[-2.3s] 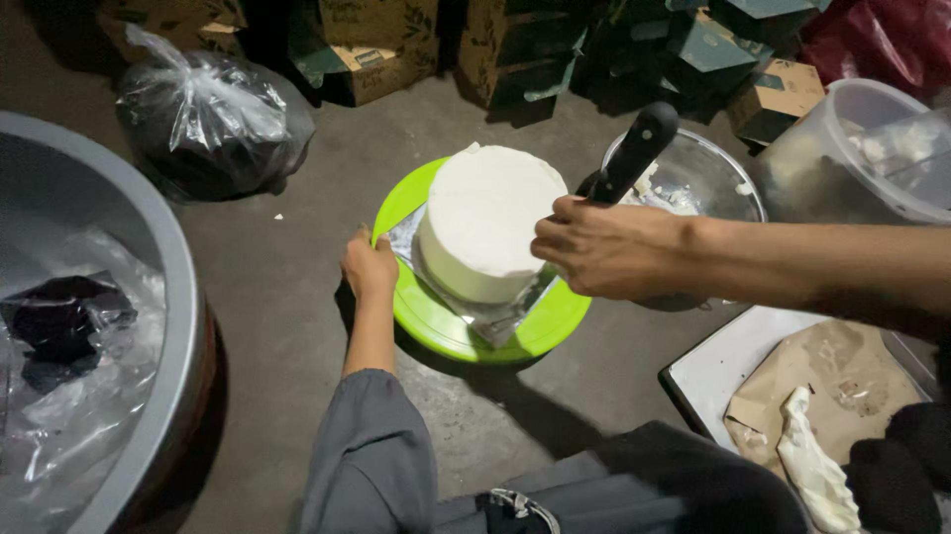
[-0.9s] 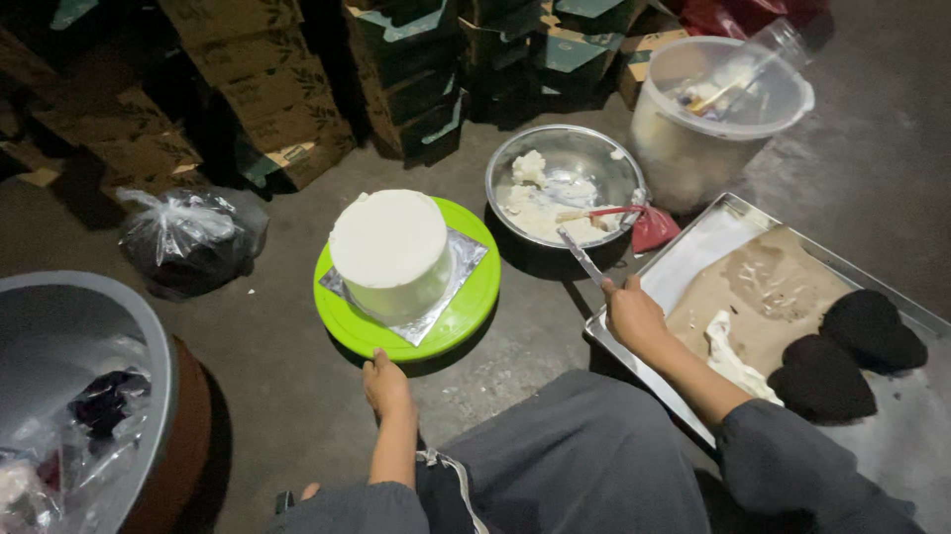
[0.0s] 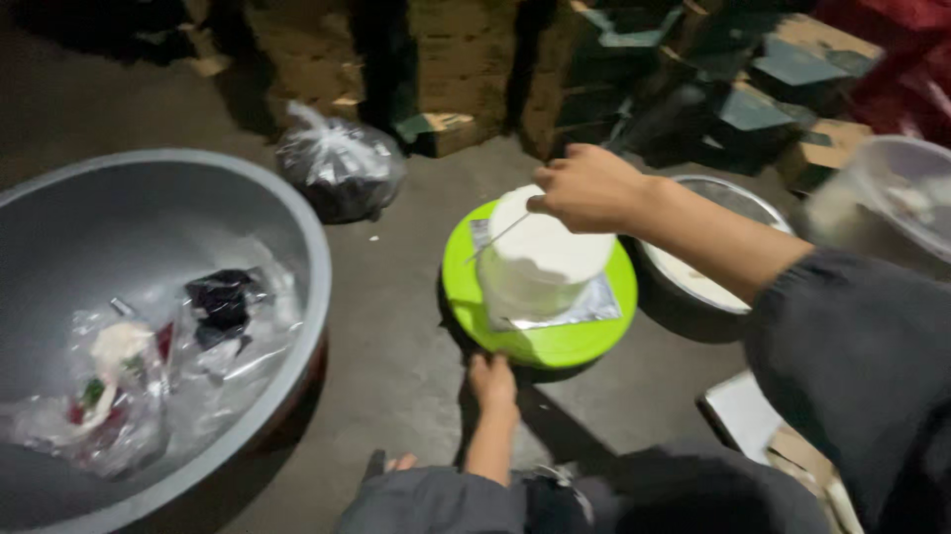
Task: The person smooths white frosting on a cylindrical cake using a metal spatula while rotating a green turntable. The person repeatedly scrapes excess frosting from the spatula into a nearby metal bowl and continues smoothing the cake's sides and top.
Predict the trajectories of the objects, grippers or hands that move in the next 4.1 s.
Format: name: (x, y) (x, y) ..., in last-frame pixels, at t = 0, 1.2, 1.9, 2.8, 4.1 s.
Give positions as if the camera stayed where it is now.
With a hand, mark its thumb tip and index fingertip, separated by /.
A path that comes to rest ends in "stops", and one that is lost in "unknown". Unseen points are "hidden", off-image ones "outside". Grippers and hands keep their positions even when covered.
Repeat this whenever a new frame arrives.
metal spatula with black handle: (520, 221) (486, 212) (504, 227) (545, 190) (529, 227)
green turntable: (539, 300) (524, 305) stops
left hand: (497, 336)/(479, 333) (487, 345)/(487, 341) (447, 316)/(450, 310) (424, 295)/(433, 300) (454, 314)/(451, 311)
right hand: (558, 213)/(537, 210) (490, 241)/(495, 228) (505, 267)/(513, 254) (530, 253)/(538, 247) (528, 268)/(534, 247)

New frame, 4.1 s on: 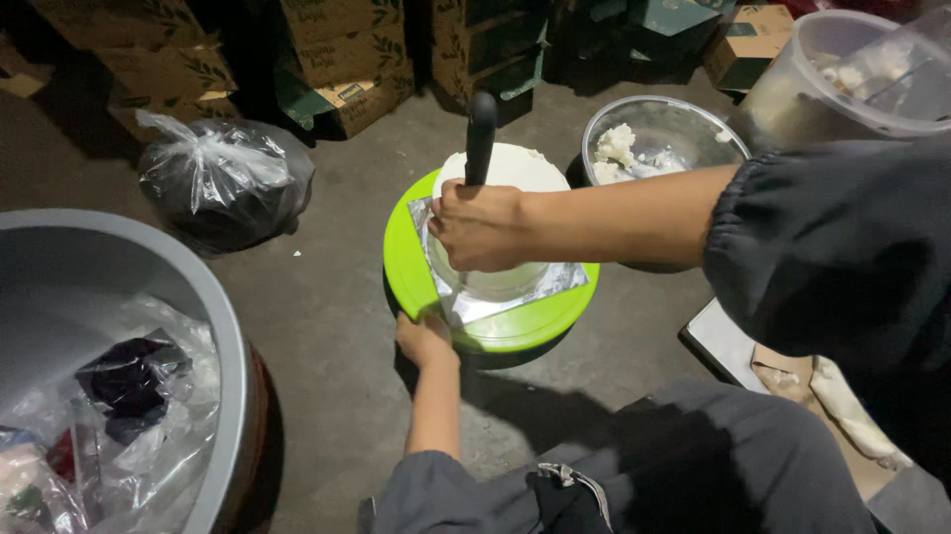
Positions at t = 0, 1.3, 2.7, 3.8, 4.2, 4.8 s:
metal spatula with black handle: (473, 200) (579, 127) (678, 299) (572, 194) (561, 192) (559, 197)
green turntable: (490, 279) (482, 279) (441, 282) (479, 277) stops
white frosted cake on foil board: (498, 220) (492, 221) (437, 233) (476, 224) stops
left hand: (417, 305)/(412, 301) (444, 323)/(434, 322) (381, 318)/(381, 322) (452, 333)/(447, 334) stops
right hand: (482, 245)/(483, 220) (583, 132)/(571, 117) (678, 290)/(671, 284) (597, 229)/(592, 204) (586, 225)/(578, 195) (584, 236)/(576, 202)

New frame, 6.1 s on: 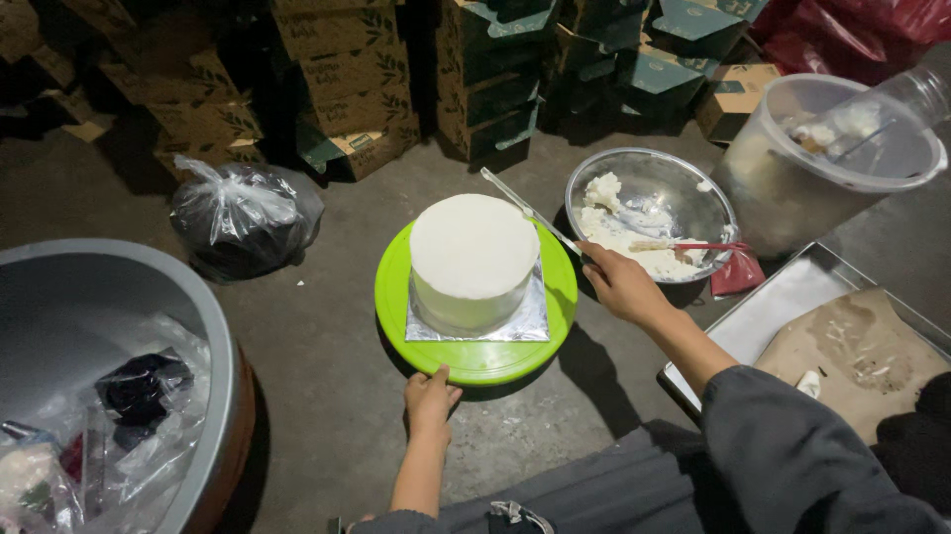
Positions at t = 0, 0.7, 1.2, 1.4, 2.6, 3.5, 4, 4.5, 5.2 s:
metal spatula with black handle: (559, 236) (534, 258) (653, 267) (645, 271) (648, 275) (548, 235) (539, 259) (534, 220) (530, 263)
white frosted cake on foil board: (474, 263) (472, 262) (460, 266) (455, 268) (466, 268) (479, 269) stops
right hand: (587, 272)/(580, 244) (552, 285)/(543, 259) (663, 283)/(658, 259) (651, 306)/(651, 275) (666, 320)/(661, 281) (571, 269)/(561, 240) (574, 298)/(556, 265) (565, 247)/(550, 220) (581, 285)/(546, 259)

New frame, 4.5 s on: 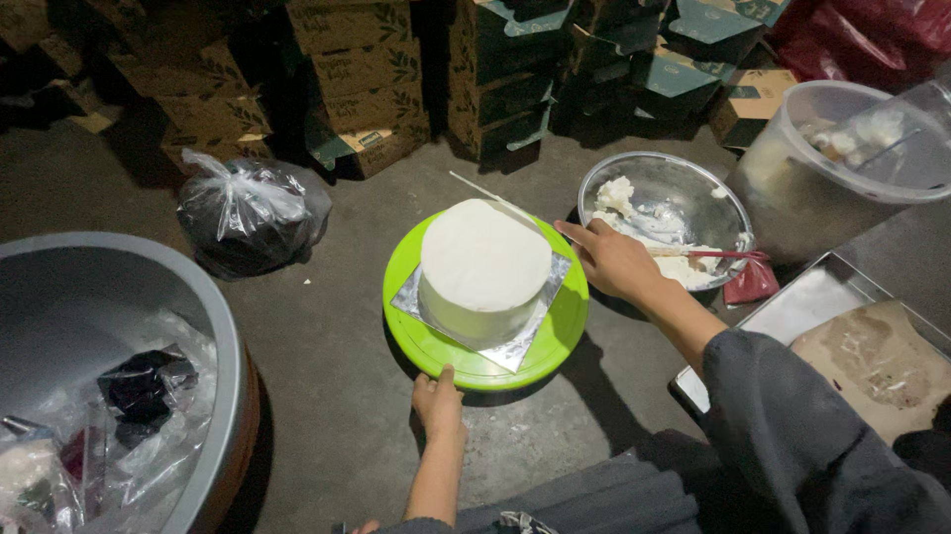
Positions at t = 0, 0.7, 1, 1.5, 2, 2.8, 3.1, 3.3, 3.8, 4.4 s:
metal spatula with black handle: (544, 223) (539, 266) (576, 242) (568, 240) (558, 261) (581, 253) (570, 259) (559, 266) (578, 247) (573, 259)
right hand: (575, 251)/(560, 223) (590, 290)/(556, 263) (614, 285)/(596, 257) (606, 279)/(589, 248) (596, 300)/(574, 266) (620, 293)/(604, 262) (611, 299)/(594, 267) (598, 306)/(576, 270) (615, 289)/(599, 256) (614, 301)/(596, 266)

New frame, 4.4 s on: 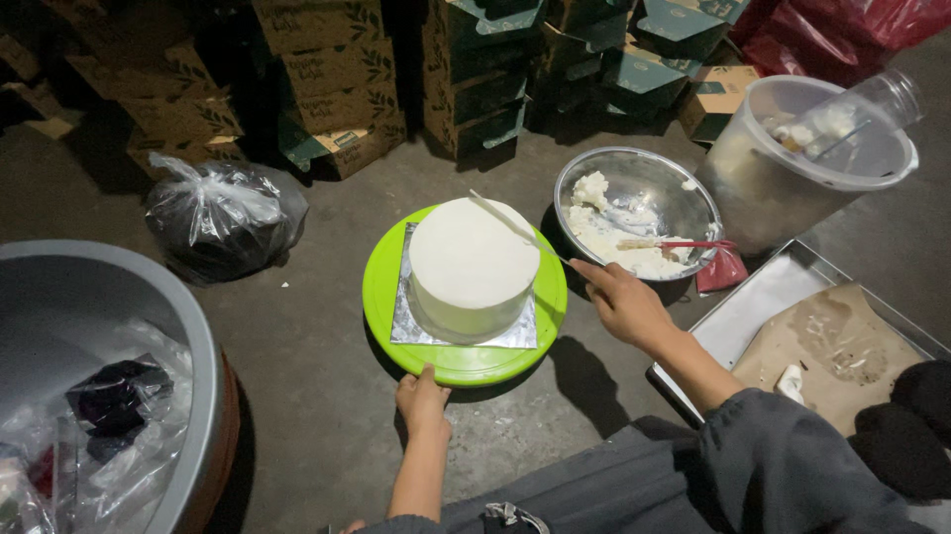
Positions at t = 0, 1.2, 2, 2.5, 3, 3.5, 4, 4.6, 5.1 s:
metal spatula with black handle: (553, 254) (551, 256) (562, 250) (550, 265) (518, 294) (552, 251) (525, 286) (550, 260) (531, 284)
left hand: (429, 361)/(433, 367) (436, 364)/(442, 369) (418, 357)/(424, 357) (462, 371)/(471, 380) (459, 372)/(467, 378) (422, 359)/(428, 362) (471, 375)/(480, 376) (421, 355)/(426, 351) (421, 350)/(427, 358)
right hand: (594, 294)/(575, 260) (589, 299)/(572, 266) (597, 288)/(582, 257) (589, 311)/(569, 275) (560, 327)/(536, 295) (586, 291)/(571, 261) (565, 326)/(543, 292) (583, 297)/(567, 265) (571, 328)/(550, 291)

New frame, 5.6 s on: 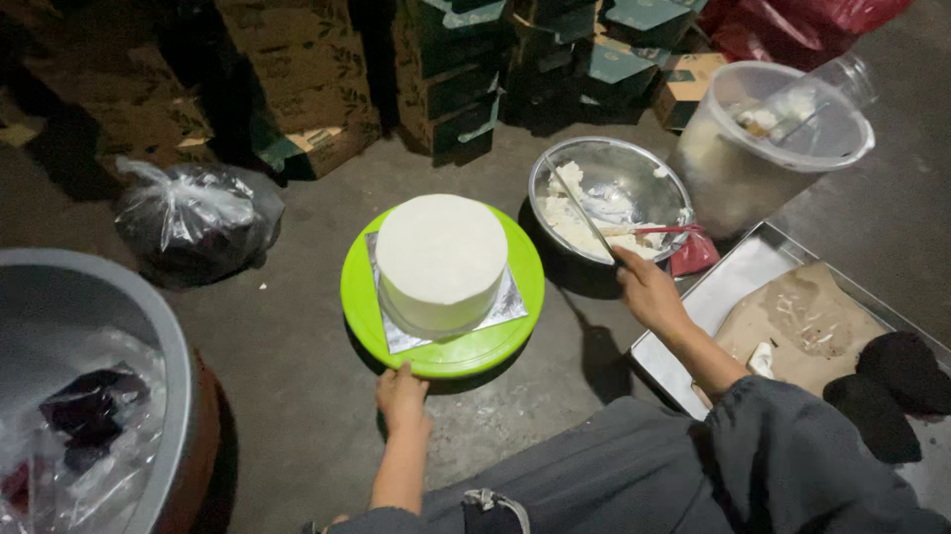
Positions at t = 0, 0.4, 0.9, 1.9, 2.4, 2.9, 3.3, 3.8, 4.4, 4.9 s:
metal spatula with black handle: (603, 240) (624, 255) (645, 303) (520, 219) (515, 218) (502, 244) (502, 279) (528, 223) (516, 264) (515, 263)
left hand: (409, 356)/(414, 356) (406, 369)/(410, 364) (406, 369)/(409, 369) (417, 354)/(420, 354) (421, 359)/(423, 357) (420, 360)/(422, 359) (419, 359)/(424, 360) (406, 360)/(405, 352) (428, 365)/(434, 363) (443, 368)/(451, 369)
right hand: (621, 269)/(616, 241) (630, 296)/(628, 262) (650, 350)/(649, 316) (556, 248)/(541, 225) (546, 242)/(532, 220) (534, 262)/(518, 241) (538, 286)/(521, 267) (562, 246)/(546, 223) (565, 294)/(540, 269) (551, 291)/(535, 267)

